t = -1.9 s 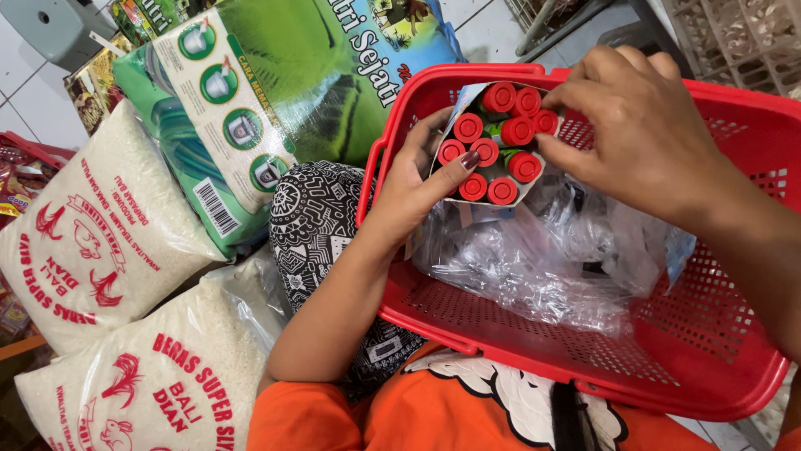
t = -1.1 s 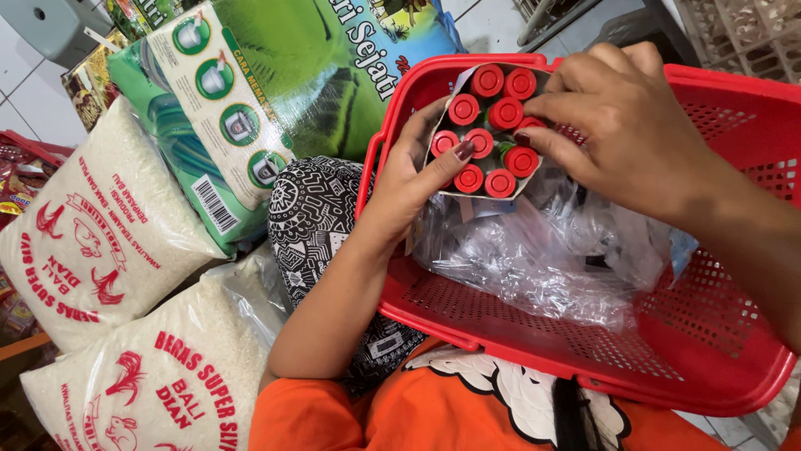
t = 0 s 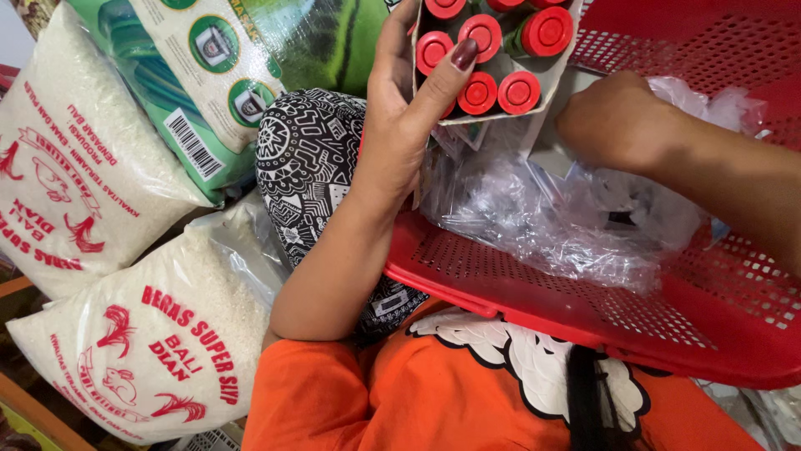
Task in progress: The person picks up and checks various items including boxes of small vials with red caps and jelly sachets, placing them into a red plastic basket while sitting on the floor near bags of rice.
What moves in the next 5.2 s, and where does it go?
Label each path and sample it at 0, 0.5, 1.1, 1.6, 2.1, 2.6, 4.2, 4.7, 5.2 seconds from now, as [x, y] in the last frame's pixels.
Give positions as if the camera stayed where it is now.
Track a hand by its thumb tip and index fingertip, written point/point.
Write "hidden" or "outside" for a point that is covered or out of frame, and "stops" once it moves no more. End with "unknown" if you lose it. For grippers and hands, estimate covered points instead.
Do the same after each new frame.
box of red-capped vials: [493, 53] [501, 59] [505, 72] [462, 40] [513, 103] outside hidden hidden hidden
empty blue box with eagle picture: [563, 106] [619, 107] stops
crumpled clear plastic bags: [576, 213] [588, 215] [580, 221] [579, 187] stops
left hand: [459, 62]/[437, 4] [469, 63]/[445, 7] [476, 76]/[455, 15] [428, 86]/[412, 6] [462, 62]/[499, 30] [509, 66]/[522, 19] [502, 56]/[514, 17] [501, 50]/[516, 9] [514, 97]/[528, 57]
right hand: [594, 145]/[595, 140] [506, 185]/[482, 173] [535, 150]/[520, 122] [597, 112]/outside [590, 148]/[562, 2] unknown

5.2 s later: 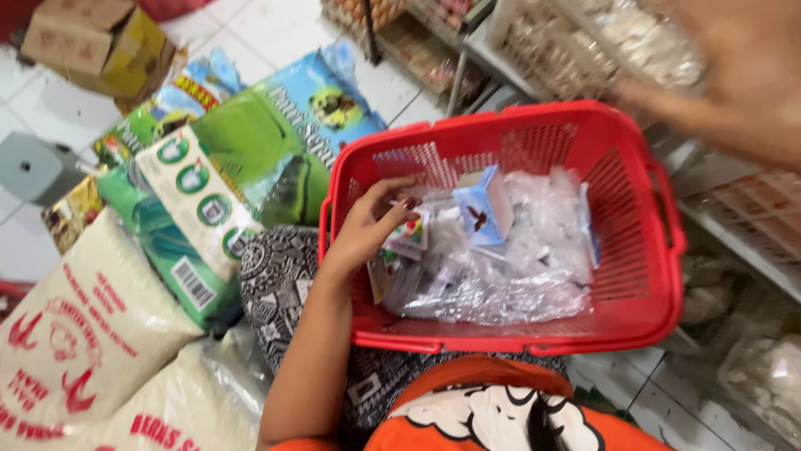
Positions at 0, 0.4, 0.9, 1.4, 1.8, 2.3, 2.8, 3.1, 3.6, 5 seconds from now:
empty blue box with eagle picture: [482, 208] [482, 208] [472, 214] [468, 217] [454, 223] [389, 193] [379, 156] [386, 152] [400, 153] [393, 154]
left hand: [408, 207]/[412, 183] [417, 211]/[418, 187] [417, 222]/[410, 195] [427, 244]/[417, 212] [425, 242]/[412, 205] [387, 192]/[373, 159] [370, 195]/[351, 152] [364, 181]/[348, 148] [398, 205]/[358, 145] [404, 194]/[343, 148]
right hand: [581, 123]/[580, 36] [493, 219]/[468, 176] [496, 227]/[474, 197] [476, 217]/[474, 184] [473, 227]/[469, 200] [421, 203]/[415, 183] [415, 173]/[414, 117] [412, 220]/[392, 208] [424, 201]/[426, 195] [487, 242]/[440, 240]

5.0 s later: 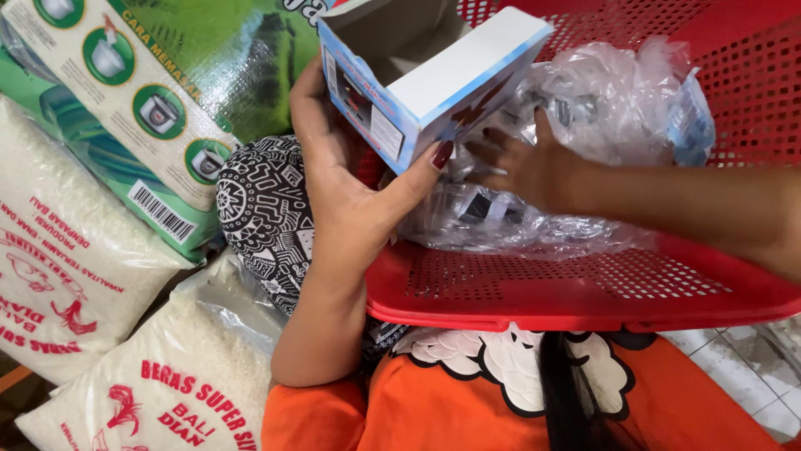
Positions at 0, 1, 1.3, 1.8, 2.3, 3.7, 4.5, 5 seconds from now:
empty blue box with eagle picture: [425, 85] [398, 88] [405, 94] [406, 83] [419, 60] [478, 60] [479, 65] [482, 71]
bunch of jelly sachets: [435, 177] [435, 177] [435, 177] [435, 177] [435, 177] [404, 218] hidden hidden
crumpled clear plastic bags: [557, 163] [542, 171] [543, 170] [548, 171] [522, 199] stops
left hand: [437, 154]/[339, 66] [440, 140]/[352, 54] [447, 139]/[360, 49] [438, 141]/[353, 58] [411, 135]/[318, 63] [416, 151]/[329, 63] [419, 153]/[332, 66] [420, 152]/[335, 69]
right hand: [530, 185]/[469, 176] [545, 130]/[569, 120] [528, 134]/[550, 130] [547, 108]/[552, 99] [461, 156]/[440, 113] [431, 177]/[420, 167] [393, 208]/[378, 201] [443, 146]/[424, 125]

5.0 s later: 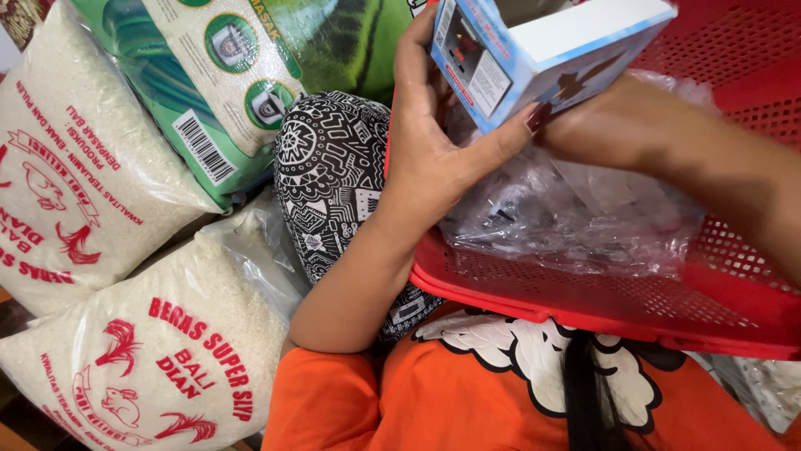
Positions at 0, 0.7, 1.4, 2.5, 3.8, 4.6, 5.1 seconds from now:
empty blue box with eagle picture: [544, 58] [486, 122] [473, 157] stops
bunch of jelly sachets: hidden outside [674, 195] [573, 176] outside outside outside
blue Nutrijell sachet: [729, 142] [729, 142] [729, 142] [724, 157] outside outside outside
left hand: [531, 123]/[449, 21] [527, 191]/[480, 38] [529, 165]/[536, 151] [509, 126]/[512, 100] outside outside outside
right hand: [523, 125]/[503, 102] [800, 32]/outside [675, 156]/[653, 115] outside/[773, 109] outside outside outside

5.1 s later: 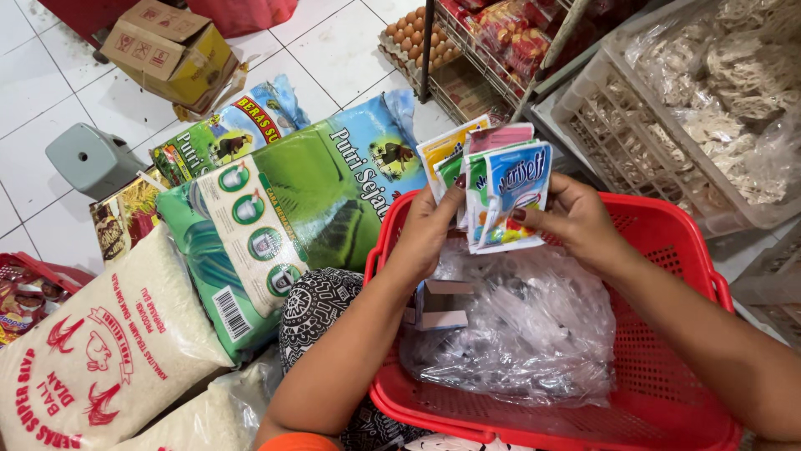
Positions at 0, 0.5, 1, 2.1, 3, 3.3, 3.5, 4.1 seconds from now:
bunch of jelly sachets: [491, 185] [512, 173] [501, 184] [506, 177] [494, 199] [491, 211] stops
blue Nutrijell sachet: [518, 194] [539, 176] [522, 185] [541, 180] [514, 202] [504, 210] [498, 215] [504, 213]
left hand: [459, 189]/[471, 179] [469, 192]/[479, 176] [483, 208]/[483, 188] [475, 202]/[476, 183] [455, 186]/[480, 189] [495, 218]/[498, 205] [498, 228]/[500, 207] [496, 215]/[502, 206]
right hand: [523, 214]/[519, 193] [542, 195]/[540, 178] [535, 196]/[537, 173] [547, 191]/[545, 166] [527, 204]/[522, 186] [519, 214]/[512, 189] [513, 217]/[511, 189] [506, 222]/[508, 193]

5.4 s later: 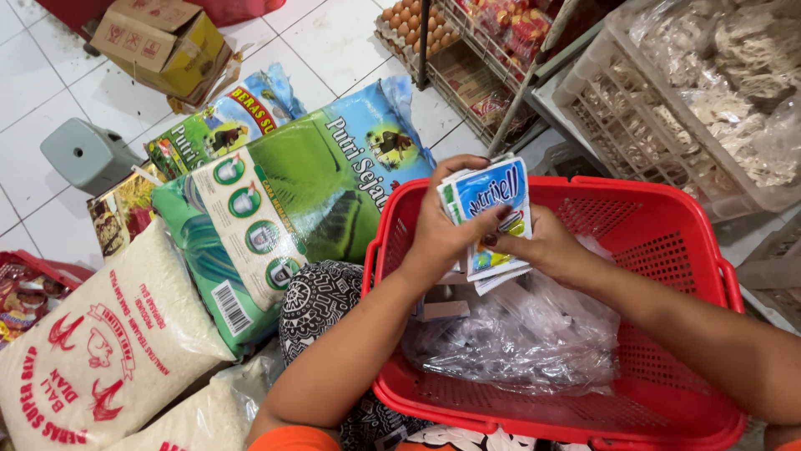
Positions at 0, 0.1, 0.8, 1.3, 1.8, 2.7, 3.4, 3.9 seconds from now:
bunch of jelly sachets: [488, 219] [492, 221] [464, 209] [460, 200] [457, 200] [466, 217] [473, 229] [459, 226]
blue Nutrijell sachet: [493, 219] [497, 220] [467, 212] [464, 206] [460, 204] [470, 218] [476, 230] [462, 227]
left hand: [493, 205]/[478, 168] [496, 206]/[484, 168] [444, 181]/[434, 151] [436, 180]/[421, 146] [437, 173]/[411, 142] [436, 172]/[435, 166] [448, 180]/[451, 177] [450, 192]/[461, 188]
right hand: [492, 241]/[487, 227] [495, 238]/[488, 225] [479, 270]/[465, 278] [488, 279]/[473, 254] [490, 252]/[472, 210] [483, 264]/[474, 221] [479, 263]/[470, 244] [471, 260]/[464, 235]

